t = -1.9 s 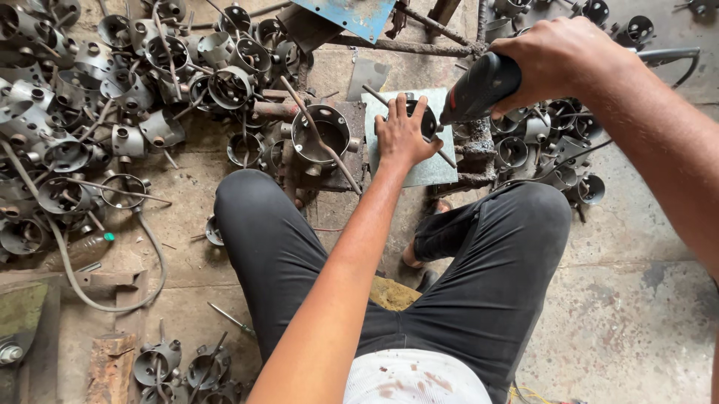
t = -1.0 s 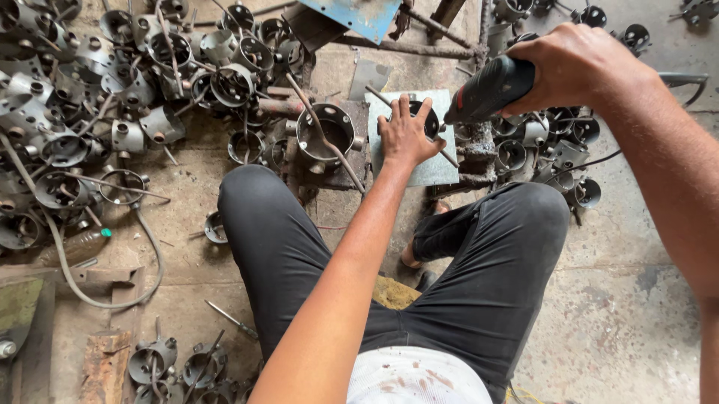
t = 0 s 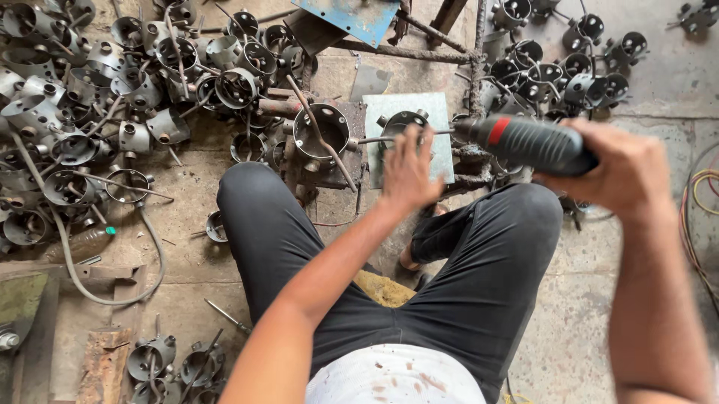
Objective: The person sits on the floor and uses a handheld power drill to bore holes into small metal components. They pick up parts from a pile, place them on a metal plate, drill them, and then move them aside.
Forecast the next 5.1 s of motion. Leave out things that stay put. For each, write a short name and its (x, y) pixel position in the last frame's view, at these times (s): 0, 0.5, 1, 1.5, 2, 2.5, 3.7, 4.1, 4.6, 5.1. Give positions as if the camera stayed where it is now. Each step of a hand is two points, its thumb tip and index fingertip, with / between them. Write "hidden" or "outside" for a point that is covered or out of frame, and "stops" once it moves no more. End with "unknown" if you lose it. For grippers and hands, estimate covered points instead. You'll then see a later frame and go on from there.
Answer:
dark corded power drill: (528, 144) (498, 226) (504, 220) (502, 209) (504, 205) (508, 188) (482, 132) (484, 129) (479, 129) (476, 128)
left hand: (444, 177)/(426, 125) (490, 226)/(508, 212) (499, 215)/(520, 208) (484, 219)/(514, 191) (488, 217)/(517, 189) (486, 208)/(505, 159) (397, 157)/(420, 111) (399, 162)/(419, 113) stops
right hand: (546, 161)/(559, 129) (489, 253)/(529, 218) (494, 252)/(528, 227) (491, 235)/(521, 214) (492, 235)/(522, 213) (499, 210)/(525, 166) (504, 160)/(498, 107) (509, 152)/(501, 111) (500, 151)/(500, 113) (499, 150)/(498, 111)

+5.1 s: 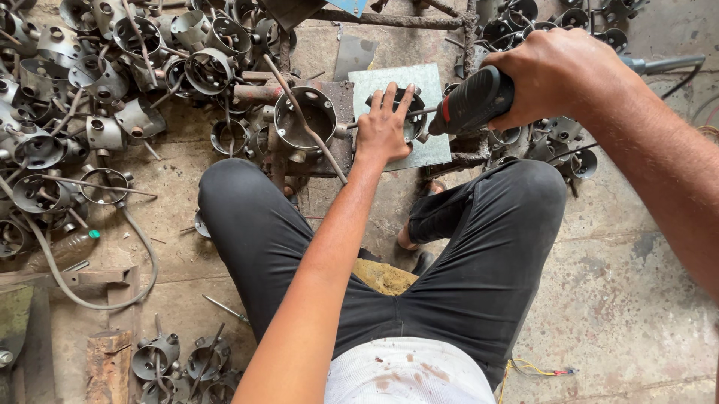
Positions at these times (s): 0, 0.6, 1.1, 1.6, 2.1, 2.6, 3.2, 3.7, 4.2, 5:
right hand: (500, 125)/(498, 79) (503, 119)/(494, 82) (501, 121)/(484, 81) (498, 124)/(479, 83) (496, 119)/(486, 77) (504, 117)/(487, 86) (503, 127)/(486, 51) (493, 126)/(500, 72) (483, 120)/(491, 77) (490, 123)/(494, 71)

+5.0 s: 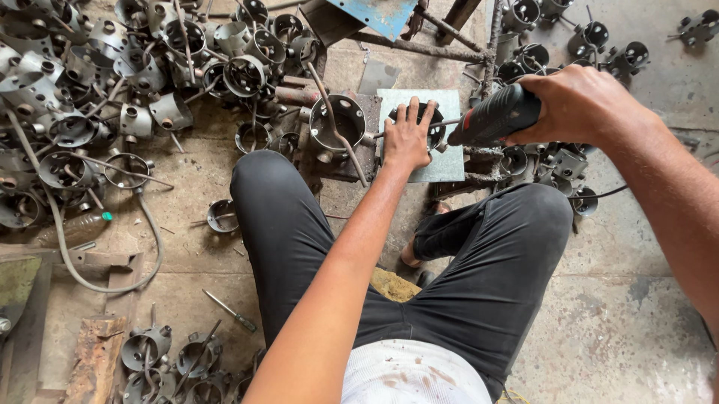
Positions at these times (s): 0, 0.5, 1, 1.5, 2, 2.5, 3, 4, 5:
dark corded power drill: (498, 114) (522, 106) (566, 142) (537, 203) (537, 207) (534, 207) (540, 196) (539, 198) (551, 149)
steel ring fitting with cross rod: (418, 127) (418, 123) (437, 122) (444, 124) stops
left hand: (415, 154)/(431, 99) (418, 155)/(428, 97) (435, 134)/(408, 105) (515, 199)/(538, 173) (515, 203)/(540, 184) (517, 202)/(540, 181) (522, 193)/(545, 173) (523, 195)/(545, 176) (525, 175)/(533, 120)
right hand: (514, 144)/(520, 98) (542, 136)/(556, 84) (564, 163)/(591, 134) (531, 221)/(566, 193) (525, 227)/(565, 204) (525, 224)/(563, 201) (522, 218)/(566, 194) (527, 224)/(563, 207) (549, 170)/(580, 144)

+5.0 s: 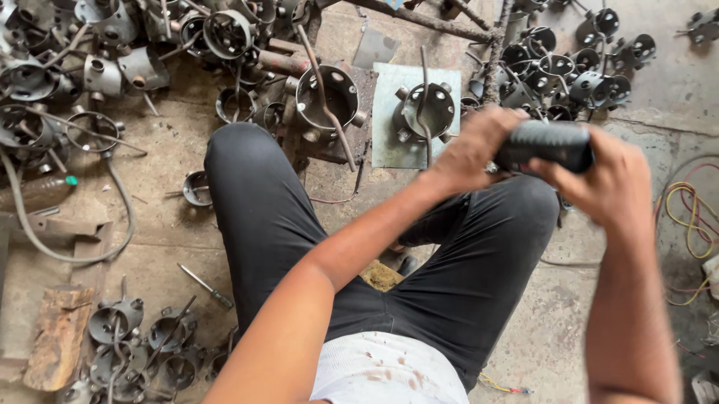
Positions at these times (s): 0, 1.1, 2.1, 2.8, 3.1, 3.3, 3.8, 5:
dark corded power drill: (537, 146) (504, 87) (514, 93) (511, 91) (510, 92) (508, 92) (505, 92) (499, 96)
left hand: (508, 171)/(522, 113) (438, 140)/(417, 80) (433, 139)/(413, 79) (430, 137)/(410, 77) stops
right hand: (533, 168)/(567, 143) (518, 119)/(539, 68) (514, 129)/(537, 85) (514, 126)/(533, 78) (513, 124)/(533, 79) (512, 125)/(533, 79) (510, 122)/(525, 77) (510, 123)/(521, 78)

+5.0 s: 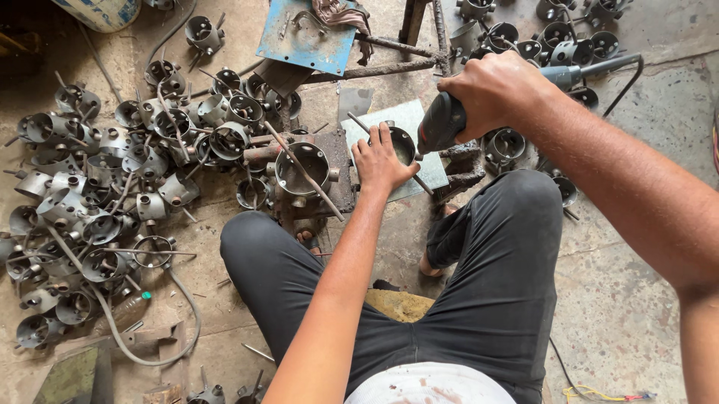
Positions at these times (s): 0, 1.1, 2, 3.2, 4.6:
dark corded power drill: (444, 118) (446, 117) (441, 113) (453, 109) (456, 138)
steel ring fitting with cross rod: (392, 149) (391, 148) (390, 145) (391, 142) (370, 104)
left hand: (416, 167)/(378, 123) (416, 166)/(377, 122) (418, 163)/(377, 120) (416, 159)/(379, 116) (398, 143)/(345, 85)
right hand: (464, 137)/(457, 95) (484, 141)/(435, 83) (460, 136)/(450, 87) (476, 130)/(461, 82) (473, 162)/(477, 144)

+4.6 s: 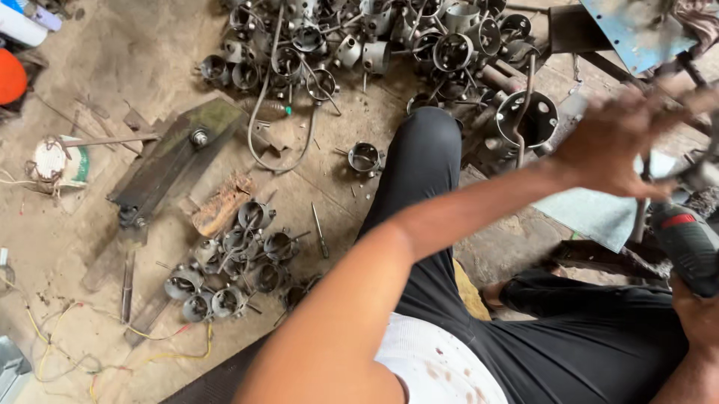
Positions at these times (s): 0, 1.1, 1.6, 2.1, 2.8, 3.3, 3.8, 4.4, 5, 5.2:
dark corded power drill: (688, 245) (692, 250) (689, 246) (697, 244) (712, 265) (702, 286) (698, 280) (696, 282) outside outside
steel ring fitting with cross rod: (527, 120) (527, 120) (533, 124) (618, 184) (601, 184) stops
left hand: (660, 198)/(688, 108) outside (572, 147)/(554, 83) (608, 221)/(659, 184) (646, 268)/(717, 251) (679, 275)/outside (648, 280)/outside (647, 283)/outside (619, 218)/(635, 156) (613, 216)/(627, 158)
right hand: (677, 278)/(706, 269) (686, 284)/outside (677, 283)/outside (686, 282)/outside (702, 300)/outside (675, 306)/outside (677, 306)/outside (677, 310)/outside outside outside

